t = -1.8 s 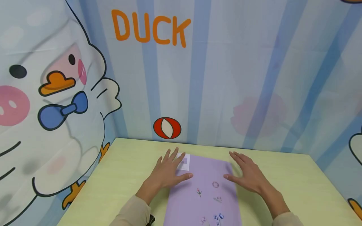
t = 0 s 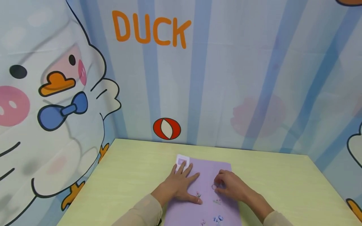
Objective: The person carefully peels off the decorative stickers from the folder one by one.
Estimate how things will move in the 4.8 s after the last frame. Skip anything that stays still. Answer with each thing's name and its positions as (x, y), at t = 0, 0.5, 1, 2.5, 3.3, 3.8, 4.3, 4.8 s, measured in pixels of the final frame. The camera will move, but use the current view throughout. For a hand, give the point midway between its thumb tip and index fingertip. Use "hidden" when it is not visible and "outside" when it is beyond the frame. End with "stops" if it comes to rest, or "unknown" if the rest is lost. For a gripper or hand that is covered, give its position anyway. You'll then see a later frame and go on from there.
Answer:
pink wreath sticker: (214, 186) (214, 187) (214, 188) (221, 179) (247, 165) (245, 167) stops
right hand: (211, 181) (212, 182) (212, 181) (220, 173) (243, 161) (242, 164) stops

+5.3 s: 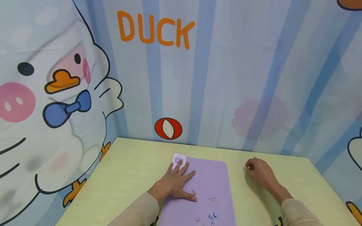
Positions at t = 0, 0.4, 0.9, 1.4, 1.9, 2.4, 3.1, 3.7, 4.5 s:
small flower sprig sticker: (212, 199) (212, 199) (212, 199) (212, 199) (212, 199) (209, 194) (209, 194) (209, 194) (209, 191)
right hand: (239, 164) (233, 163) (220, 169) (214, 177) (208, 184) (207, 188) (207, 188) (207, 187) (209, 185)

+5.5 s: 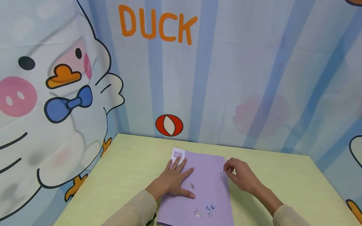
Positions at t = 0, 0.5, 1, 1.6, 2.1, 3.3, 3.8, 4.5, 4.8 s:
small flower sprig sticker: (223, 172) (230, 169) (238, 167) (249, 164) (256, 164) (256, 167) stops
right hand: (221, 167) (228, 165) (235, 163) (246, 161) (251, 162) (250, 164) (247, 164) (223, 165) (211, 167)

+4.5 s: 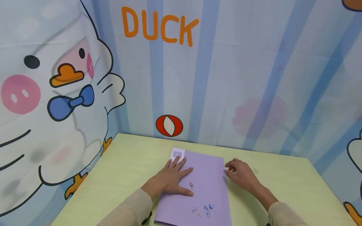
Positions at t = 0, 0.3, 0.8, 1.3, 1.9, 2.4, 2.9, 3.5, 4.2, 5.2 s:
pink tulip sticker: (191, 185) (191, 185) (191, 185) (191, 185) (191, 185) (191, 185) (191, 185) (196, 181) (209, 170) (240, 162)
right hand: (222, 165) (210, 168) (198, 171) (191, 177) (189, 179) (190, 179) (190, 177) (195, 174) (208, 166) (237, 159)

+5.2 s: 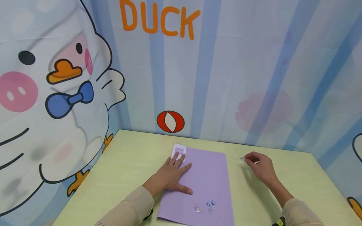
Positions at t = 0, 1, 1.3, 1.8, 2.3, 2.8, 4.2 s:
pink tulip sticker: (243, 159) (268, 166) stops
right hand: (240, 155) (264, 162) (265, 161) (264, 160) (251, 157) (231, 156) (208, 192)

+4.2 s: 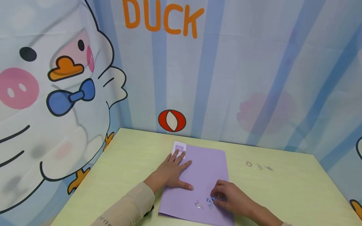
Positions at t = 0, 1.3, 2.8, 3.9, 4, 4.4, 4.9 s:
blue flower sticker: (210, 202) (210, 201) (212, 199) (218, 190) (220, 189) (226, 184) (245, 167)
right hand: (209, 192) (209, 192) (212, 188) (216, 180) (217, 180) (224, 175) (240, 161)

